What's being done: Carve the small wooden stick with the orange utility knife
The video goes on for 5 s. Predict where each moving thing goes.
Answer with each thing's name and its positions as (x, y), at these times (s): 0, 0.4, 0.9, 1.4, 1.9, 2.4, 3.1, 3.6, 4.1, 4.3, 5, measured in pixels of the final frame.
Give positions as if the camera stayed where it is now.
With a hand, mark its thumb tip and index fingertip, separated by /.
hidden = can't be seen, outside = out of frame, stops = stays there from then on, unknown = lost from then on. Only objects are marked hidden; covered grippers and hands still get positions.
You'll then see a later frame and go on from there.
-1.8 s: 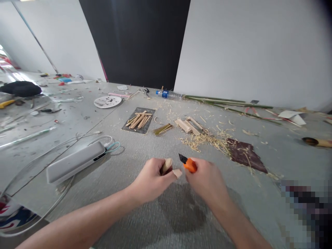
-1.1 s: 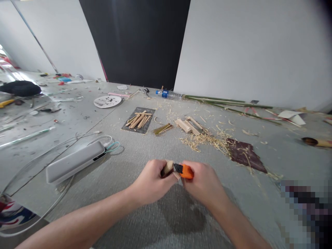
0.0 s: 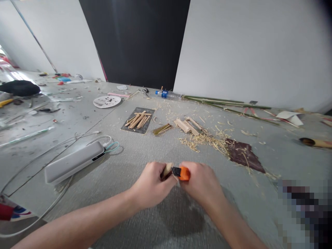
small wooden stick: (165, 172) (164, 168) (163, 167) (166, 168) (168, 173) (168, 172) (170, 173) (171, 175) stops
orange utility knife: (185, 174) (201, 160) (193, 163) (191, 164) (200, 165) (198, 169) (196, 169) (196, 170) (196, 167) stops
left hand: (173, 176)/(162, 180) (176, 176)/(165, 178) (167, 154)/(170, 154) (172, 158)/(171, 150) (177, 163)/(174, 154) (178, 163)/(174, 155) (177, 165)/(175, 153) (177, 166)/(176, 154) (178, 166)/(175, 154) (177, 166)/(173, 154) (177, 165)/(173, 153)
right hand: (183, 176)/(186, 180) (197, 160)/(198, 168) (191, 167)/(193, 173) (190, 168)/(194, 174) (180, 159)/(178, 159) (178, 162)/(174, 157) (178, 162)/(175, 154) (178, 162)/(174, 155) (177, 162)/(174, 157) stops

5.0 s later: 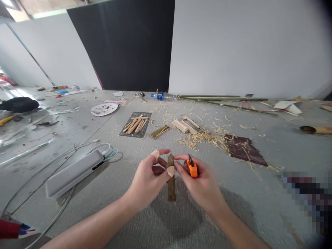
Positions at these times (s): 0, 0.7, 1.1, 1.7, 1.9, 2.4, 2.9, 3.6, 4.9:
small wooden stick: (171, 178) (168, 173) (166, 167) (163, 162) (163, 162) (163, 162) (163, 163) (160, 169) (160, 171)
orange utility knife: (192, 168) (193, 169) (193, 169) (191, 167) (188, 168) (184, 169) (181, 167) (184, 162) (187, 165)
left hand: (175, 167)/(171, 155) (176, 166)/(175, 172) (175, 166)/(172, 176) (167, 158)/(169, 167) (168, 158)/(170, 163) (168, 158)/(170, 162) (170, 161)/(166, 172) (174, 168)/(162, 179) (166, 161)/(173, 171)
right hand: (175, 164)/(173, 161) (175, 164)/(172, 162) (176, 164)/(172, 161) (175, 161)/(174, 163) (173, 163)/(180, 171) (171, 169)/(182, 178) (173, 166)/(179, 177) (176, 161)/(182, 170) (177, 162)/(188, 175)

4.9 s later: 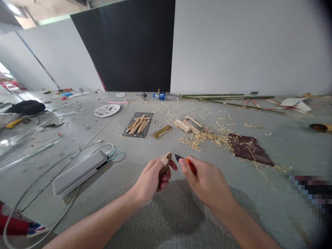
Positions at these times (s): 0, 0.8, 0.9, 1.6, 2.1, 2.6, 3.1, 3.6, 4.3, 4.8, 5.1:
small wooden stick: (163, 171) (165, 167) (165, 167) (165, 164) (170, 170) (167, 164) (166, 165) (167, 164) (166, 169) stops
orange utility knife: (189, 165) (187, 168) (187, 168) (185, 169) (193, 158) (189, 165) (187, 168) (196, 161) (185, 170) (183, 169) (183, 167)
left hand: (168, 161)/(175, 171) (171, 159)/(168, 172) (172, 159)/(168, 171) (171, 161)/(165, 173) (178, 168)/(173, 179) (175, 161)/(170, 170) (174, 163)/(167, 175) (174, 159)/(169, 168) (185, 173)/(170, 178) (183, 172)/(165, 178) (182, 168)/(167, 180)
right hand: (179, 161)/(191, 175) (175, 166)/(188, 176) (174, 166)/(187, 176) (174, 166)/(185, 176) (184, 153)/(192, 166) (177, 164)/(192, 175) (176, 165)/(187, 175) (184, 157)/(197, 170) (185, 160)/(190, 178) (185, 161)/(189, 178) (187, 159)/(188, 176)

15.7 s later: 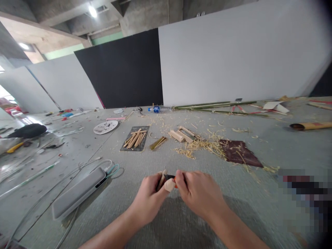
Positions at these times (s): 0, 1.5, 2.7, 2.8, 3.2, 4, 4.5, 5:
small wooden stick: (161, 181) (161, 182) (158, 190) (157, 191) (159, 193) (162, 180) stops
orange utility knife: (175, 181) (175, 181) (182, 173) (185, 170) (186, 181) (189, 180) (188, 180) (186, 180)
left hand: (175, 179)/(159, 191) (175, 180)/(158, 190) (169, 178)/(168, 191) (168, 179)/(170, 193) (172, 185)/(172, 195) (170, 179)/(167, 169) (169, 180)/(171, 167) (169, 178)/(167, 170)
right hand: (178, 171)/(182, 189) (178, 170)/(182, 189) (180, 162)/(187, 186) (176, 166)/(183, 182) (168, 173)/(167, 181) (173, 167)/(172, 171) (173, 168)/(172, 172) (171, 168)/(170, 173)

